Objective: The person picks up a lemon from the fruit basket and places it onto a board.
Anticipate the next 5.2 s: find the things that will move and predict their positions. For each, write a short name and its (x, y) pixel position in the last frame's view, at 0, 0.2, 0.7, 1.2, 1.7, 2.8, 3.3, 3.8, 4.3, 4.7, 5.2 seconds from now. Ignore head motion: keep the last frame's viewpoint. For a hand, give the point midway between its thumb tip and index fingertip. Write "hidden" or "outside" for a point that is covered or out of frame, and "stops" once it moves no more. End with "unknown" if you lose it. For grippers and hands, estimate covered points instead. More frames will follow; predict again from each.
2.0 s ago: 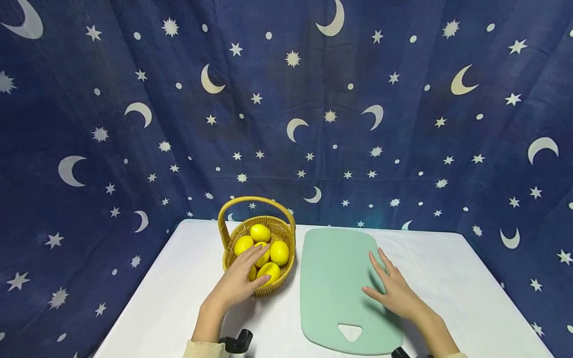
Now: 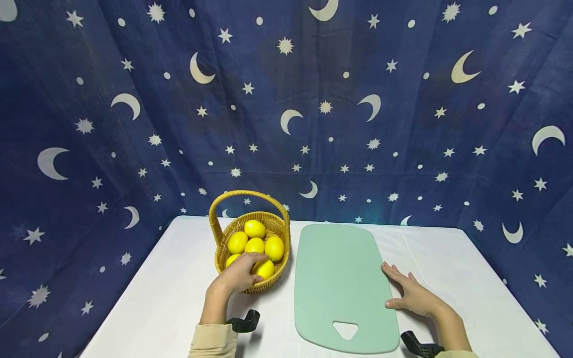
yellow lemon: (264, 268) (266, 267) (266, 267) (266, 268) (265, 266) (322, 245) (316, 237) stops
left hand: (267, 270) (270, 268) (269, 269) (269, 269) (269, 266) (322, 244) (315, 238) stops

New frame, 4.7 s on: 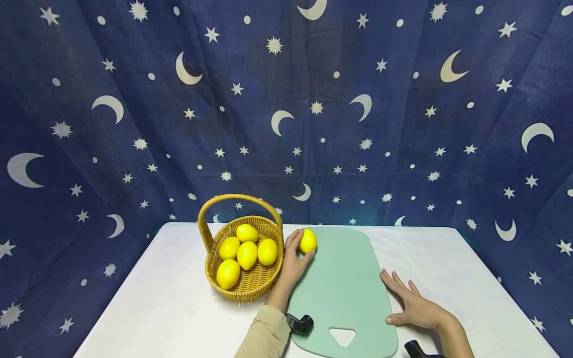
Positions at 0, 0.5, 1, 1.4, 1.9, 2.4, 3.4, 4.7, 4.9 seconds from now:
yellow lemon: (308, 242) (308, 240) (308, 240) (311, 238) (319, 244) (318, 244) (311, 241) stops
left hand: (311, 241) (310, 241) (309, 241) (309, 242) (311, 242) (320, 245) (311, 243) (317, 240) (323, 238)

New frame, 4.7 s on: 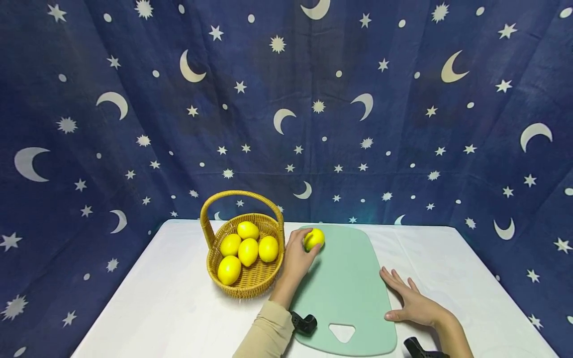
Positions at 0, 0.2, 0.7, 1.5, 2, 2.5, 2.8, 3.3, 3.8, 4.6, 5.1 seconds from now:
yellow lemon: (268, 249) (268, 249) (268, 249) (268, 249) (270, 252) (270, 259) (270, 264) (264, 270) (259, 271) (265, 266) (310, 264)
left hand: (318, 238) (324, 235) (301, 260) (275, 248) (270, 251) (272, 258) (270, 266) (264, 270) (262, 273) (269, 267) (312, 263)

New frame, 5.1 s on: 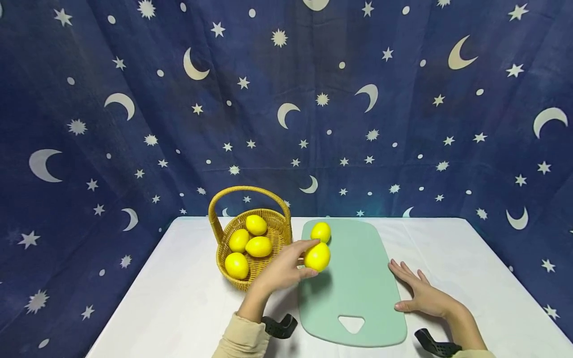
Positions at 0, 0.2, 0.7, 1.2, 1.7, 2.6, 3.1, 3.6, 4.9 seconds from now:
left hand: (319, 257) (328, 257) (320, 257) (317, 255) (317, 255) (316, 253) (317, 260) (252, 261) (253, 263)

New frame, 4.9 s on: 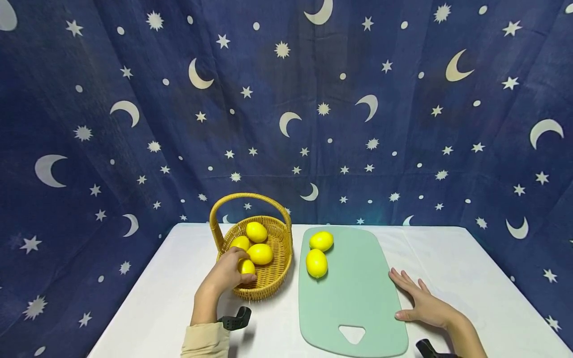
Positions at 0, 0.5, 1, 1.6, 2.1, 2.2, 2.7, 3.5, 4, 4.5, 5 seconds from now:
yellow lemon: (246, 268) (247, 271) (249, 270) (254, 270) (257, 269) (259, 270) (264, 269) (265, 269) (266, 265) (295, 245) (313, 279)
left hand: (254, 270) (256, 273) (256, 272) (263, 271) (264, 271) (266, 271) (270, 268) (269, 269) (270, 265) (298, 248) (314, 280)

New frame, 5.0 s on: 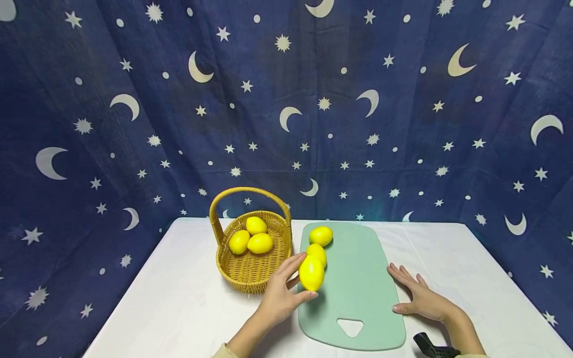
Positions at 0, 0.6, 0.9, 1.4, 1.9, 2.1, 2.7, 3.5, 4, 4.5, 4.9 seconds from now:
yellow lemon: (312, 273) (309, 289) (311, 290) stops
left hand: (313, 274) (312, 292) stops

